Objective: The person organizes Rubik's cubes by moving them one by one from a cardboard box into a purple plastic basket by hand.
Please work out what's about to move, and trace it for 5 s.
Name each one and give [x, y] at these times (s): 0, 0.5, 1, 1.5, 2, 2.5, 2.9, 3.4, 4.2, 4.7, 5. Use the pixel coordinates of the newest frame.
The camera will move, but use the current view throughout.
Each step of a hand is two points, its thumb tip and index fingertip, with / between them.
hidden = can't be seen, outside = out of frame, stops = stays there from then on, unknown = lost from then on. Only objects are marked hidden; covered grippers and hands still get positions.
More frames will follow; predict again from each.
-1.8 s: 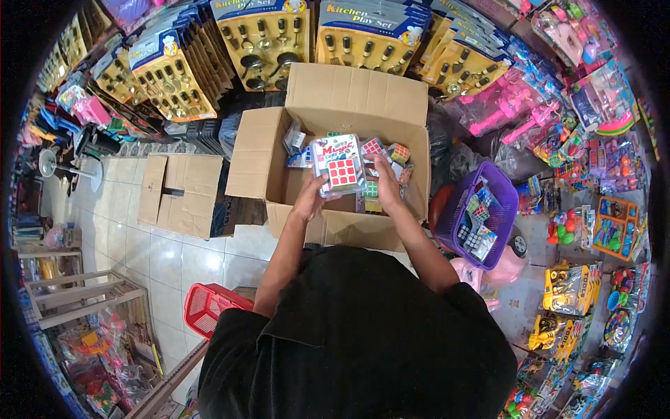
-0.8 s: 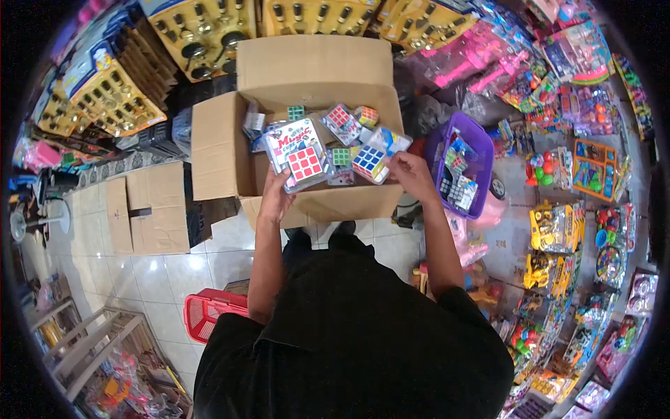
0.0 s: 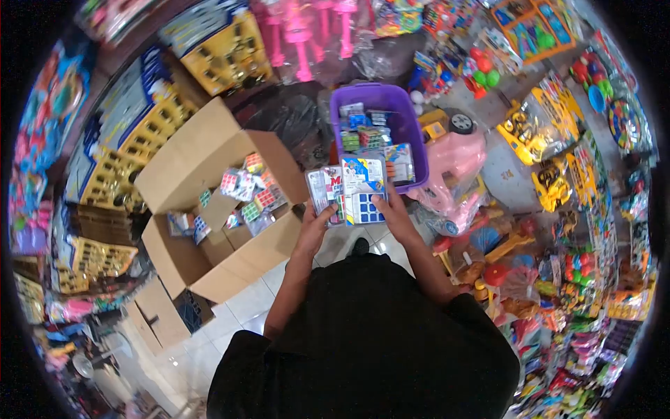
bunch of white Magic Cube packs, red face: [328, 194] [365, 171] [352, 138] [356, 127] [352, 130] [376, 127] [389, 113] [400, 125] [397, 128] stops
blue-faced cube in bag with blue header: [363, 193] [403, 167] [418, 120] [388, 120] [380, 103] [379, 111] hidden hidden hidden hidden hidden
left hand: [333, 207]/[327, 191] [365, 177]/[359, 167] [345, 140]/[341, 135] [354, 126]/[348, 123] [350, 128]/[342, 126] [374, 124]/[364, 120] [384, 114]/[376, 107] [386, 116]/[383, 114] [386, 112]/[387, 105] [387, 120]/[389, 115] [383, 120]/[385, 113]
right hand: [371, 198]/[374, 183] [412, 171]/[410, 165] [419, 125]/[427, 112] [395, 114]/[397, 116] [390, 97]/[389, 95] [385, 106]/[387, 103] [390, 107]/[387, 106] [393, 95]/[386, 92] [407, 115]/[406, 106] [409, 118]/[406, 114] [407, 121]/[406, 116]

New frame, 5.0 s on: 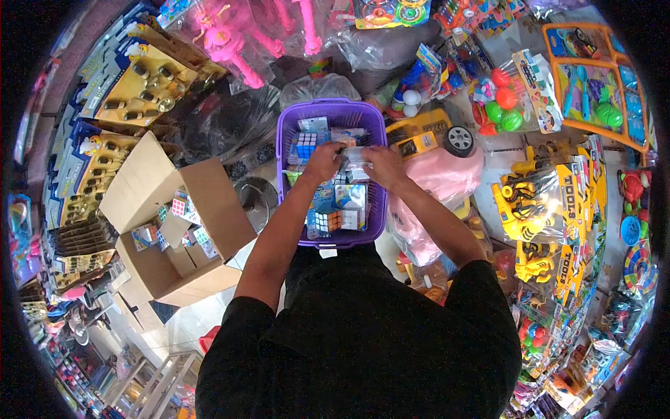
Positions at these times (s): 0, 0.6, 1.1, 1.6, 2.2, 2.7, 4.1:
left hand: [340, 157]/[345, 146] [295, 211]/[294, 207] [292, 268]/[292, 271] [271, 306]/[273, 304] [270, 333]/[270, 331] [185, 316]/[195, 314] [143, 252]/[145, 249]
right hand: [367, 168]/[368, 161] [347, 203]/[352, 195] [306, 284]/[310, 274] [307, 302]/[314, 291] [264, 304]/[269, 295] [167, 306]/[169, 305] [165, 242]/[164, 233]

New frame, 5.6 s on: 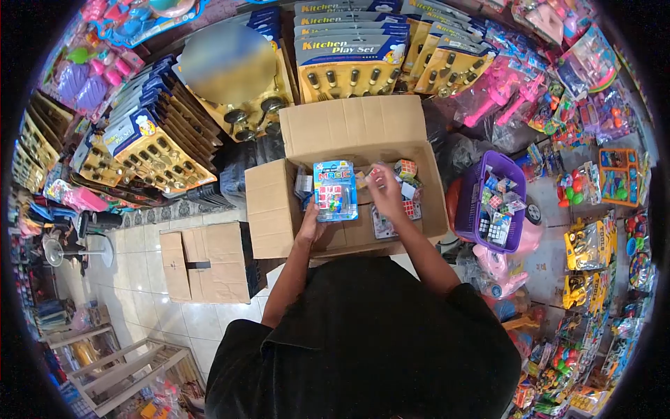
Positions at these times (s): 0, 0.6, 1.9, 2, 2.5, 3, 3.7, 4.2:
cube on blue Magic card: [335, 191] [323, 199] [413, 209] [435, 222] [492, 250] [493, 219] [492, 214] [487, 215]
white Magic Cube pack, red and yellow faces: [376, 176] [374, 176] [455, 234] [472, 246] [511, 275] [514, 236] [507, 226] [505, 229]
left hand: [315, 203]/[324, 190] [312, 213]/[313, 200] [430, 246]/[418, 218] [451, 258]/[442, 231] [502, 277]/[499, 260] [507, 227]/[499, 220] [508, 229]/[505, 220] [507, 245]/[509, 228]
right hand: [364, 185]/[373, 164] [377, 185]/[382, 168] [454, 268]/[475, 245] [473, 278]/[494, 258] [524, 296]/[531, 283] [528, 249]/[518, 240] [525, 233]/[514, 229] [523, 237]/[515, 233]

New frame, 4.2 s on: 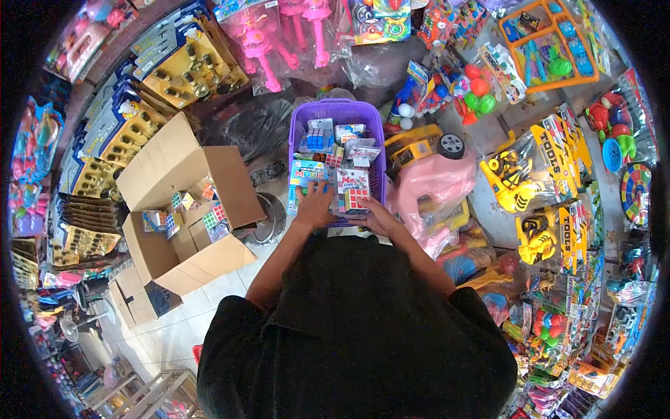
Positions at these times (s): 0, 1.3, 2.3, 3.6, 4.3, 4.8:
white Magic Cube pack, red and yellow faces: [354, 191] [364, 190] stops
left hand: [335, 217]/[332, 193] [337, 212]/[335, 186] [353, 190]/[342, 161] [313, 276]/[309, 272] [254, 304]/[254, 301] [173, 260]/[181, 257]
right hand: [360, 199]/[352, 196] [371, 198]/[384, 182] [376, 204]/[388, 188] [329, 305]/[325, 295] [289, 316]/[289, 308] [212, 289]/[212, 278]

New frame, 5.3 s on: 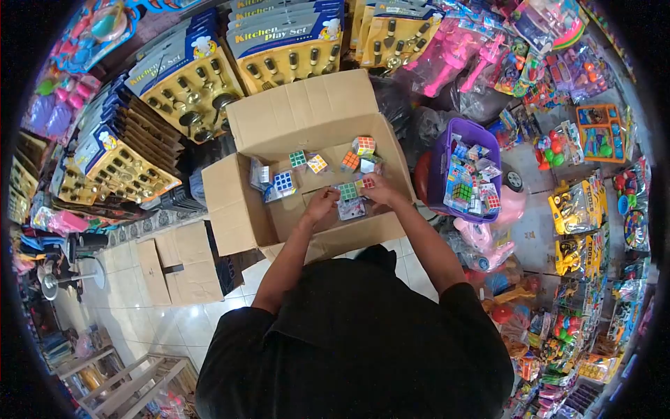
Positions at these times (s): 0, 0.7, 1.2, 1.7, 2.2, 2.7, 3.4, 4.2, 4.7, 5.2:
white Magic Cube pack, red face: [366, 185] [351, 190] [300, 192] [271, 203] [342, 180] [433, 214] [301, 203] [345, 177] [457, 213] [485, 193]
white Magic Cube pack, green face: [350, 200] [350, 200] [350, 200] [333, 199] [383, 184] [458, 222] [314, 197] [365, 180] [476, 215] [498, 195]
cube in bag with green header: [368, 166] [368, 166] [368, 166] [368, 166] [368, 166] [368, 166] [364, 172] [416, 181] [483, 235] [500, 206]
left hand: [338, 192]/[339, 194] [335, 174]/[336, 180] [296, 194]/[300, 191] [267, 213]/[264, 204] [345, 196]/[339, 178] [450, 230]/[442, 212] [304, 217]/[314, 201] [353, 191]/[353, 180] [472, 226]/[463, 216] [498, 204]/[486, 194]
right hand: [360, 193]/[365, 180] [360, 185]/[367, 172] [332, 177]/[332, 170] [337, 199]/[339, 178] [399, 188]/[391, 181] [471, 233]/[466, 220] [361, 192]/[373, 168] [427, 192]/[431, 169] [495, 244]/[503, 223] [511, 216]/[508, 207]

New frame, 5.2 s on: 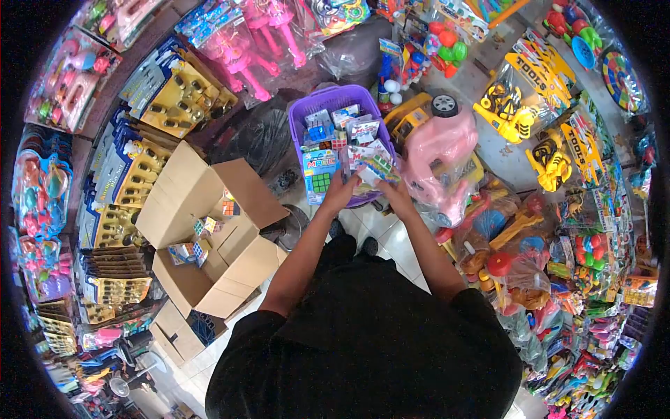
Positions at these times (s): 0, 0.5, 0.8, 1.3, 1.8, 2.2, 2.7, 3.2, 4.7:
white Magic Cube pack, red face: [351, 164] [353, 154] [362, 174] [362, 174] [362, 174] [362, 174] [362, 174] [362, 174] hidden
white Magic Cube pack, green face: [361, 160] [353, 142] hidden hidden hidden hidden hidden hidden hidden
cube in bag with green header: [376, 169] [377, 152] [347, 129] [339, 145] stops
left hand: [358, 175]/[346, 168] [353, 165]/[343, 151] [335, 144]/[330, 146] [328, 145]/[313, 144] [319, 175]/[322, 177] [340, 248]/[334, 252] [315, 283]/[312, 286] [270, 302]/[271, 299] [204, 252]/[197, 255]
right hand: [378, 182]/[378, 168] [378, 157]/[376, 148] [347, 128]/[345, 127] [365, 146]/[373, 128] [367, 170]/[367, 160] [363, 265]/[365, 262] [373, 255]/[376, 254] [325, 282]/[328, 279] [200, 247]/[204, 240]

